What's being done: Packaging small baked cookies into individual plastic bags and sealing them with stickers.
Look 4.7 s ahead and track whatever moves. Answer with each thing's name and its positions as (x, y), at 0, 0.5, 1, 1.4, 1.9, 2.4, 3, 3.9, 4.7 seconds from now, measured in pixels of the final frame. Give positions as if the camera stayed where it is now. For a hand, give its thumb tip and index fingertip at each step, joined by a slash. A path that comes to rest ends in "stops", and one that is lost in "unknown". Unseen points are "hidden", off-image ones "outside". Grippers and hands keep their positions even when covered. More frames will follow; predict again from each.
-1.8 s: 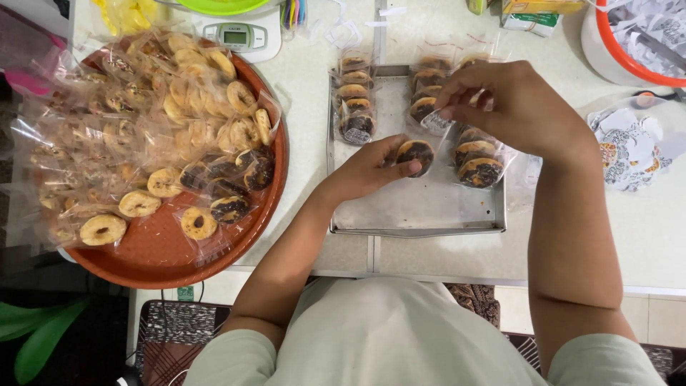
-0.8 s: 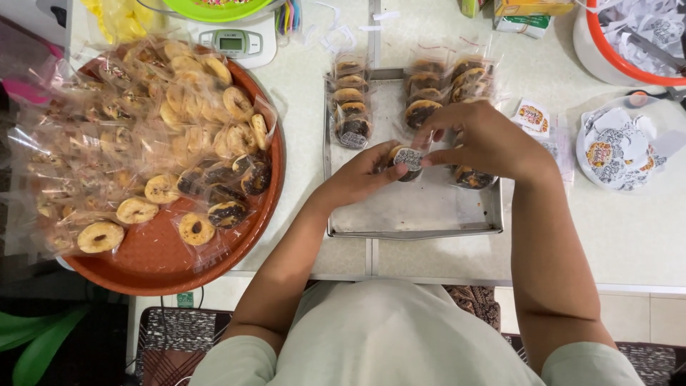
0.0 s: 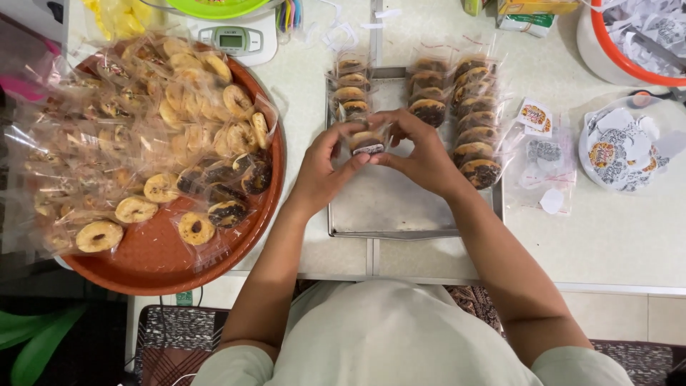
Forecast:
bagged chocolate cookie: (367, 143) (357, 145) (352, 146) (357, 151) stops
bagged chocolate cookie: (427, 113) (427, 113) (427, 113) (425, 115) (422, 172) (421, 167) (406, 172) (408, 164) (410, 166)
round printed label: hidden hidden hidden hidden hidden hidden hidden (617, 108) (426, 141)
left hand: (376, 157)/(367, 129) (347, 154)/(340, 139) (344, 150)/(320, 133) (385, 178)/(375, 176) (420, 191)/(398, 147) (414, 180)/(416, 167) (410, 181)/(410, 166) (414, 174)/(409, 164) (420, 176)/(402, 176)
right hand: (368, 162)/(368, 117) (371, 159)/(378, 125) (362, 158)/(374, 134) (424, 104)/(432, 74) (436, 165)/(432, 162) (604, 102)/(611, 97) (620, 135)/(637, 133) (631, 107)/(636, 105) (432, 142)/(432, 134)

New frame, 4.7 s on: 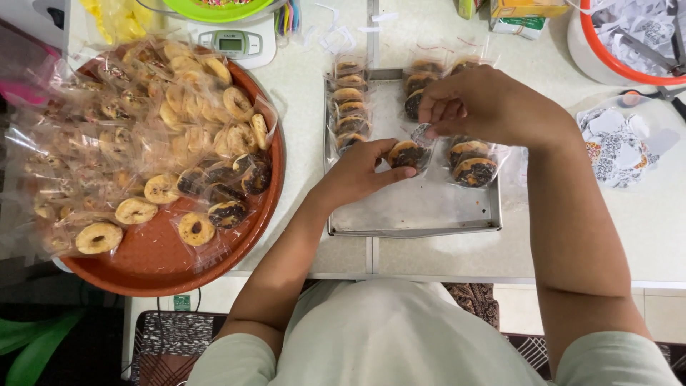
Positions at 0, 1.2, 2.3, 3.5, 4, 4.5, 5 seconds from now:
bagged chocolate cookie: (408, 157) (433, 97) (536, 105) (377, 96) (390, 133) (379, 132) (363, 129)
round printed label: (423, 135) (436, 99) (532, 110) hidden (388, 141) (379, 143) (363, 139)
rectangular metal tray: (414, 152) (414, 152) (412, 155) (422, 132) stops
left hand: (417, 170)/(400, 171) (432, 109)/(447, 90) (323, 160)/(321, 139) (402, 115)/(381, 95) (374, 148)/(346, 118) (359, 139)/(356, 115) (340, 127)/(343, 104)
right hand: (429, 136)/(429, 129) (452, 88)/(449, 75) (567, 85)/(544, 78) (392, 121)/(402, 59) (394, 146)/(396, 117) (388, 146)/(390, 120) (368, 143)/(379, 118)

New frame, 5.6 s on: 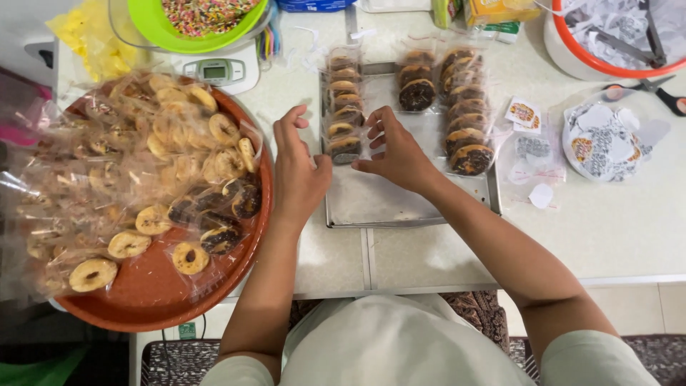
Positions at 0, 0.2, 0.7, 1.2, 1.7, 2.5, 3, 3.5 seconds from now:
bagged chocolate cookie: (416, 94) (416, 94) (416, 94) (414, 99) (424, 103) (393, 129) (399, 138) (386, 137)
round printed label: hidden hidden hidden hidden (604, 95) (441, 107) (422, 146) (415, 144)
left hand: (318, 162)/(303, 111) (332, 149)/(323, 133) (416, 125)/(396, 101) (409, 104)/(395, 96) (422, 109)/(405, 78) (401, 141)/(413, 137) (411, 154)/(407, 148) (409, 153)/(403, 140)
right hand: (353, 168)/(370, 128) (445, 127)/(450, 100) (574, 140)/(602, 131) (590, 126)/(609, 122) (618, 75)/(628, 80) (457, 93)/(455, 90) (440, 138)/(440, 129) (432, 147)/(422, 124)

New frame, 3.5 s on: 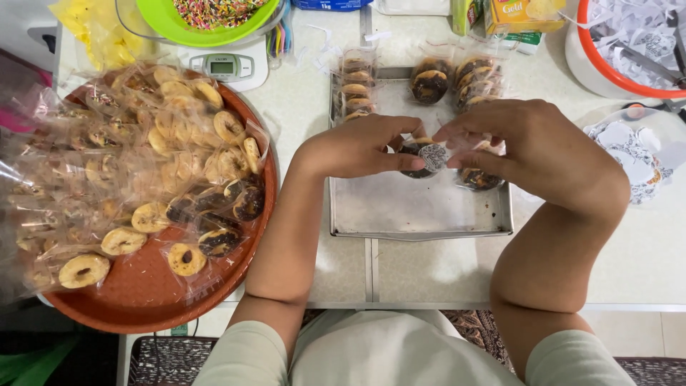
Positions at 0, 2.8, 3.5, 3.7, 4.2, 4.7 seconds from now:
bagged chocolate cookie: (421, 158) (356, 170) (348, 169) (348, 169) (350, 181) (350, 181)
bagged chocolate cookie: (430, 86) (430, 86) (430, 86) (430, 86) (420, 89) (421, 155)
round printed label: (433, 157) hidden (347, 173) (346, 174) (349, 184) (349, 184)
left hand: (428, 166)/(419, 150) (353, 177)/(345, 162) (337, 169)/(327, 158) (336, 167)/(326, 157) (369, 142)/(356, 123) (431, 152)/(416, 117)

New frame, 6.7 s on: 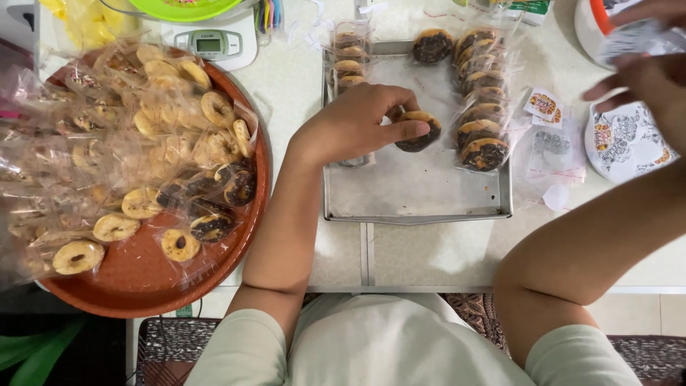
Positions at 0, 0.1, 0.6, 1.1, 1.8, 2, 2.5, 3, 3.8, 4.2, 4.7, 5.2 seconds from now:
bagged chocolate cookie: (416, 131) (418, 129) (421, 134) (424, 138) (418, 134) (419, 128) (420, 124) (420, 125) (408, 132) (338, 176) (327, 180) (327, 180)
round printed label: (632, 41) (570, 48) (465, 78) (448, 109) (430, 124) (428, 123) (426, 124) (422, 126) hidden hidden (326, 187) (326, 187)
left hand: (430, 127)/(412, 128) (432, 128)/(406, 129) (439, 130)/(416, 129) (433, 141)/(416, 131) (430, 131)/(416, 125) (427, 124)/(406, 128) (423, 116)/(399, 127) (423, 124)/(412, 123) (359, 88)/(353, 68) (330, 79)/(317, 73) (328, 78)/(312, 75) (347, 91)/(331, 86)
right hand: (605, 41)/(598, 25) (566, 49)/(576, 30) (488, 80)/(462, 64) (465, 106)/(459, 97) (469, 90)/(450, 112) (456, 122)/(446, 116) (452, 119)/(441, 108) (451, 115)/(436, 107) (433, 144)/(423, 116) (367, 184)/(364, 164) (353, 190)/(385, 152) (456, 36)/(462, 8)

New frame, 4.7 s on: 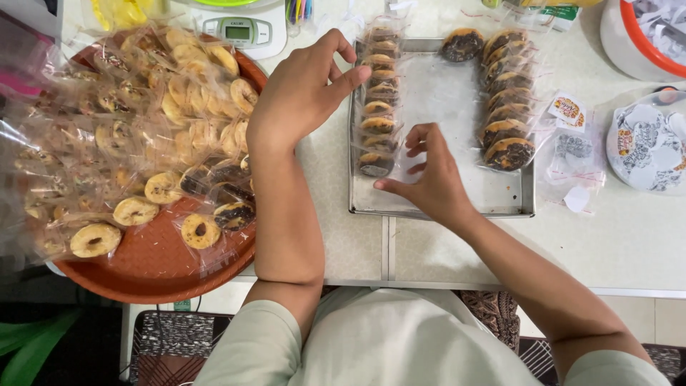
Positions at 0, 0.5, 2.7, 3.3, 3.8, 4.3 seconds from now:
bagged chocolate cookie: (461, 46) (461, 46) (422, 110) (424, 111) (442, 113) (436, 121)
round printed label: hidden hidden hidden hidden (600, 56) (488, 82)
left hand: (370, 68)/(348, 66) (385, 83)/(365, 79) (440, 128)/(391, 125) (439, 129)/(401, 129) (460, 136)/(407, 125) (452, 141)/(406, 132)
right hand: (376, 184)/(410, 147) (482, 39)/(490, 12) unknown

